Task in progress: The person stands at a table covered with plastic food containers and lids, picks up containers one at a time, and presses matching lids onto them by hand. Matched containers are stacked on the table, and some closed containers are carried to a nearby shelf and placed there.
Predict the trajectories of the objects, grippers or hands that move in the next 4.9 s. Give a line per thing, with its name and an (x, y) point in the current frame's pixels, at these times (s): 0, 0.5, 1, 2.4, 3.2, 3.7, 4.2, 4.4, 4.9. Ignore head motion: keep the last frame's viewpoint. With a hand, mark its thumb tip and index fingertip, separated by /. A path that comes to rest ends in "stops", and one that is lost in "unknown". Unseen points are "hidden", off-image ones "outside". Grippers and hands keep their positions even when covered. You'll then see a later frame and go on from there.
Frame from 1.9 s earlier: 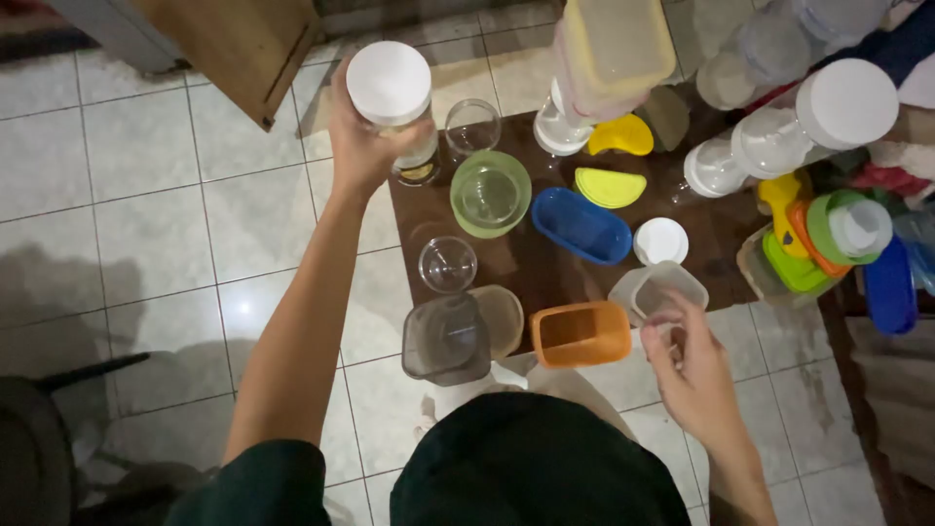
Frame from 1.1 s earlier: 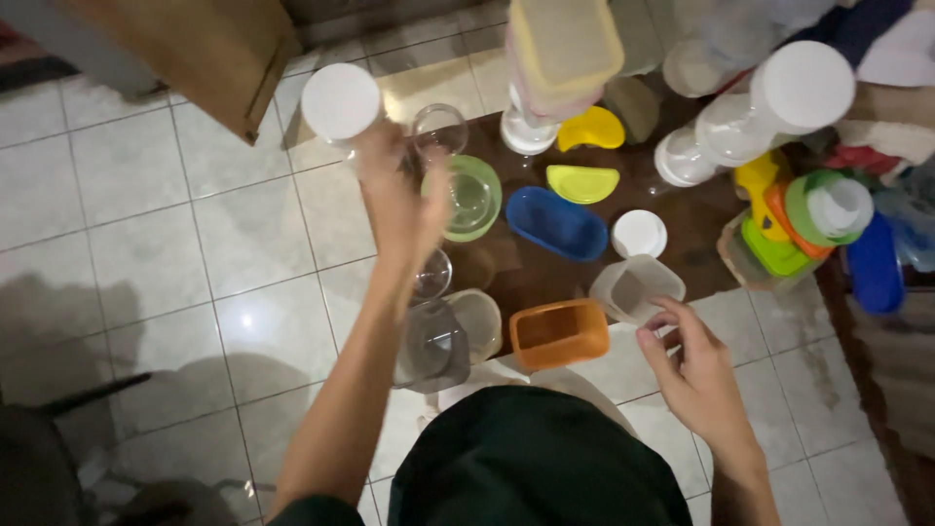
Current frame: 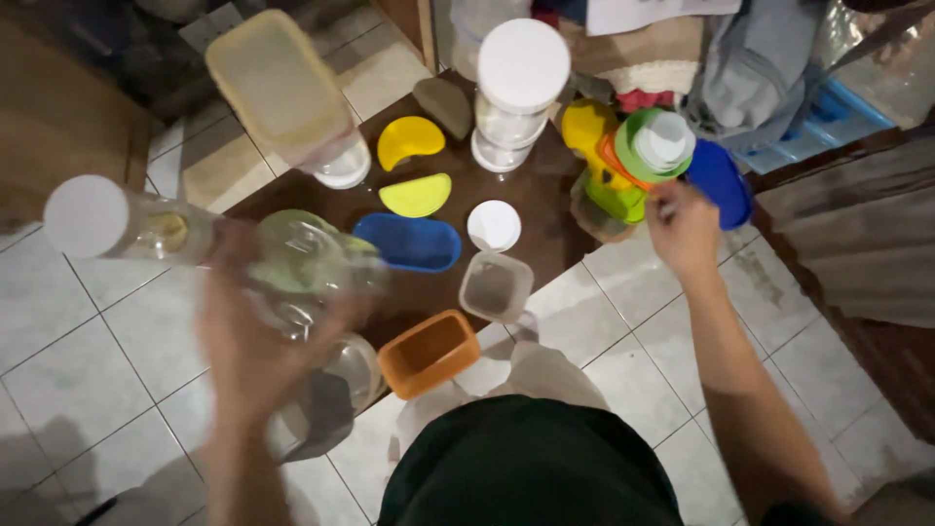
clear plastic jar: (314, 278) (657, 260) (666, 243) (619, 341) outside outside outside outside outside
white round jar lid: (665, 142) (659, 143) (691, 146) (642, 321) outside outside outside outside outside
left hand: (350, 300)/(250, 229) (687, 290)/(636, 217) (683, 271)/(648, 205) (645, 375)/(575, 293) outside outside outside outside outside
right hand: (651, 201)/(654, 193) (652, 160)/(651, 155) (703, 171)/(703, 165) (675, 352)/(605, 313) outside outside outside outside outside

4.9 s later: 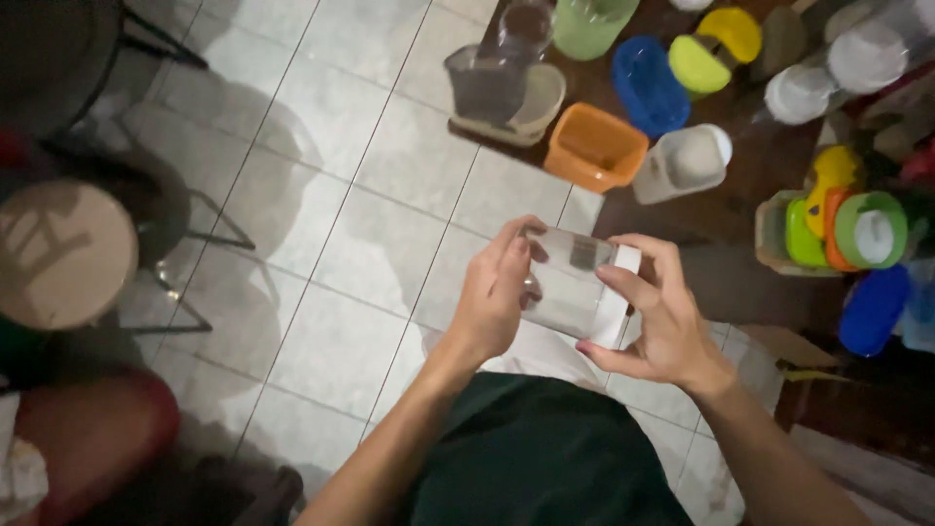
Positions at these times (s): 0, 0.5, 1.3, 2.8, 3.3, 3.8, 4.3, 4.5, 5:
clear plastic jar: (567, 285) (597, 153) outside outside stops
white round jar lid: (618, 297) (632, 175) outside hidden hidden hidden hidden hidden hidden
clear plastic jar: (526, 25) (526, 25) (526, 25) outside (727, 175) (824, 193) (842, 195) (845, 194) (798, 227)
white round jar lid: (710, 148) (710, 148) (710, 148) (710, 148) (717, 149) (871, 221) (845, 210) (847, 210) (835, 248)
left hand: (520, 240)/(547, 230) (563, 115)/(591, 107) outside outside (706, 143)/(694, 127) (815, 242)/(841, 146) (829, 248)/(885, 144) (829, 252)/(889, 139) (860, 194)/(830, 175)
right hand: (582, 341)/(605, 269) (654, 179)/(670, 63) outside (769, 218)/(788, 198) (725, 174)/(728, 164) (932, 226)/(895, 198) (874, 214)/(867, 160) (836, 254)/(865, 159) (816, 295)/(848, 204)

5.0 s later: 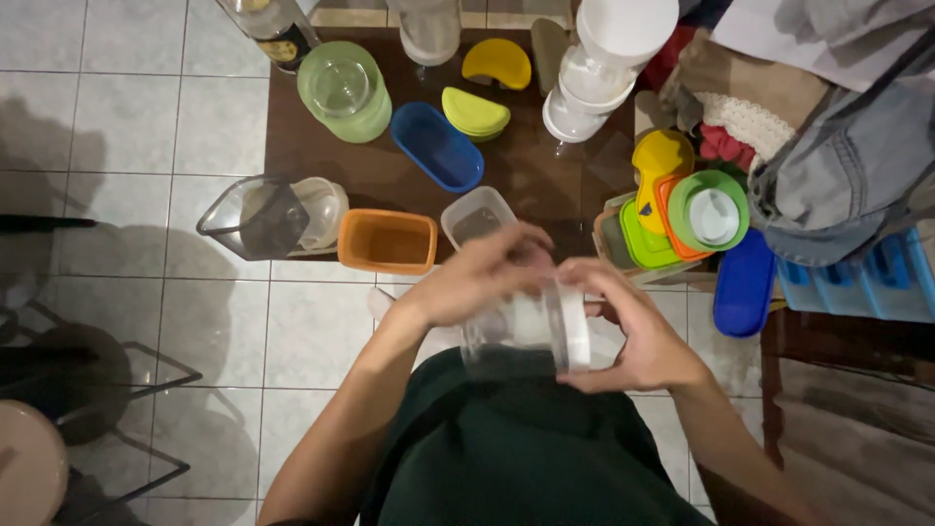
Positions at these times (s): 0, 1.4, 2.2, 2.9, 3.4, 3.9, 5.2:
clear plastic jar: (511, 329) (563, 298) (545, 296) (344, 216) (154, 138) (251, 109) (281, 117)
white round jar lid: (571, 324) (616, 307) (602, 306) (339, 190) (158, 119) (242, 91) (263, 94)
clear plastic jar: (340, 86) (340, 86) (340, 86) (340, 86) (340, 86) (340, 86) (350, 103)
left hand: (551, 281)/(550, 242) (535, 232)/(553, 246) (523, 224)/(549, 245) (309, 167)/(371, 190) (180, 118)/(221, 100) (236, 82)/(250, 101) (355, 131)/(353, 132)
right hand: (567, 382)/(561, 280) (606, 338)/(618, 277) (573, 360)/(603, 295) (350, 246)/(303, 175) (135, 168)/(74, 20) (287, 155)/(302, 105) (481, 284)/(491, 271)

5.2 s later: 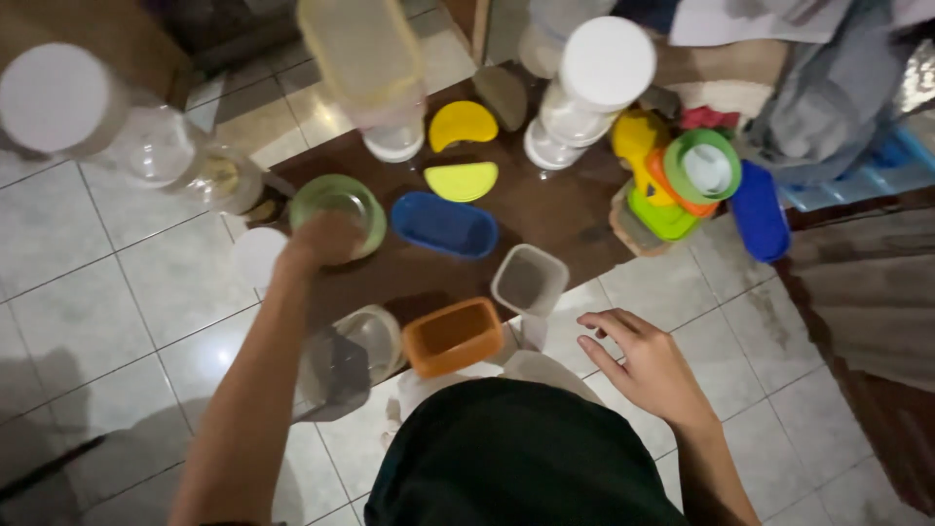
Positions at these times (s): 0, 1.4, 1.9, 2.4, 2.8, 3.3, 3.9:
clear plastic jar: (339, 219) (755, 295) (738, 302) (658, 318) (597, 375) (495, 483) outside
white round jar lid: (707, 168) (708, 159) (768, 229) (698, 271) (615, 336) (527, 482) outside
left hand: (357, 242)/(353, 243) (705, 305)/(706, 302) (711, 310)/(658, 280) (685, 326)/(578, 267) (612, 389)/(558, 318) (535, 474)/(467, 390) outside/(401, 444)
right hand: (586, 342)/(585, 325) (697, 175)/(698, 173) (818, 218)/(781, 208) (712, 242)/(666, 243) (600, 313)/(569, 280) (572, 469)/(491, 448) (470, 525)/(423, 412)

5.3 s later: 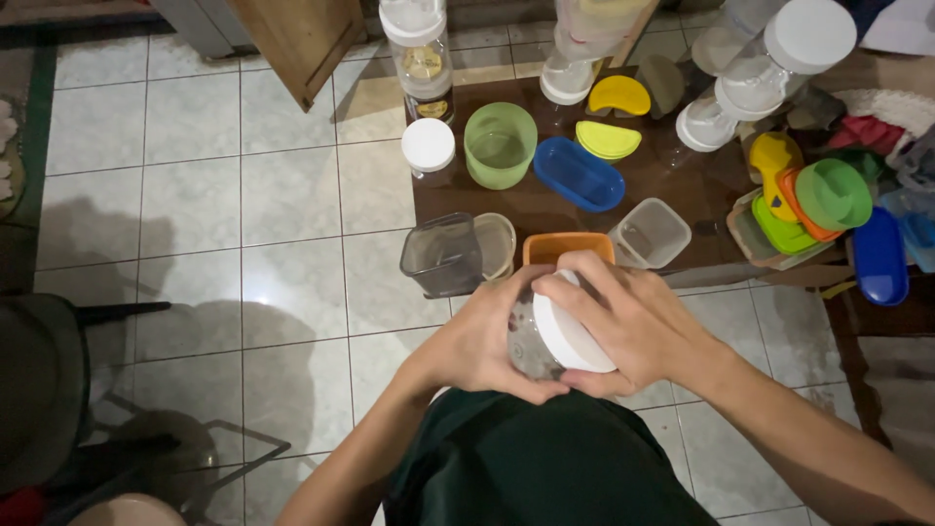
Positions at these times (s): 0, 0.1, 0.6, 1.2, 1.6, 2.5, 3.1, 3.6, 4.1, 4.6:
clear plastic jar: (535, 333) (533, 333) (537, 327) (399, 110) (419, 126) (427, 125) stops
white round jar lid: (573, 324) (571, 324) (571, 315) (396, 87) (414, 109) (421, 102) stops
green round lid: (833, 194) (833, 194) (833, 194) (833, 194) (833, 194) (838, 187) (839, 210) (768, 176) (549, 134) (526, 119)
left hand: (555, 393)/(561, 274) (556, 394)/(557, 279) (559, 382)/(548, 256) (434, 126)/(380, 78) (445, 145)/(397, 98) (758, 263)/(769, 250) (833, 232)/(836, 209) (748, 179)/(711, 158) (529, 144)/(498, 125) (504, 158)/(476, 137)
right hand: (568, 377)/(546, 283) (564, 375)/(543, 279) (553, 361)/(541, 263) (656, 247)/(690, 201) (647, 283)/(665, 251) (821, 219)/(829, 205) (890, 258)/(887, 250) (838, 185)/(795, 166) (560, 148)/(573, 85) (526, 162)/(548, 62)

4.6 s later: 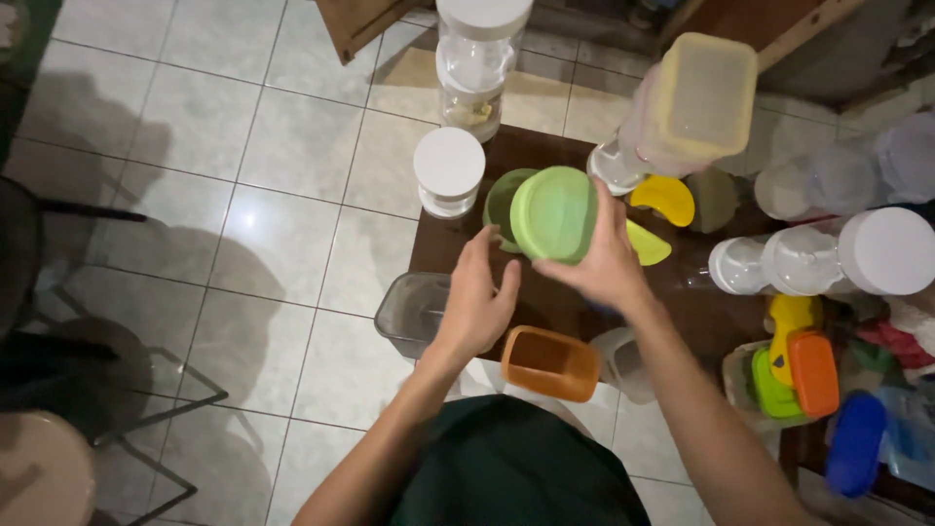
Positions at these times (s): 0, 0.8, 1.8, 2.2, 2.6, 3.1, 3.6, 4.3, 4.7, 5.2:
green round lid: (555, 215) (519, 202) (736, 323) (721, 393) (811, 447) (858, 470) (878, 488) (878, 491) (881, 504) (905, 517)
green translucent round container: (507, 206) (509, 220) (644, 299) (634, 354) (694, 384) (769, 414) (751, 416) (743, 424) (794, 448) (751, 435)
left hand: (515, 264)/(494, 226) (402, 300)/(397, 276) (512, 340)/(498, 256) (646, 400)/(629, 269) (733, 377)/(698, 315) (809, 493)/(833, 356) (810, 410)/(760, 361) (793, 391)/(762, 398) outside/(872, 398) (792, 421)/(770, 387)
right hand: (538, 263)/(599, 171) (514, 251)/(551, 161) (656, 379)/(700, 288) (674, 469)/(751, 324) (722, 486)/(829, 431) (904, 485)/(830, 367) (793, 519)/(857, 469) outside/(854, 498) (929, 476)/(824, 395) outside/(901, 503)

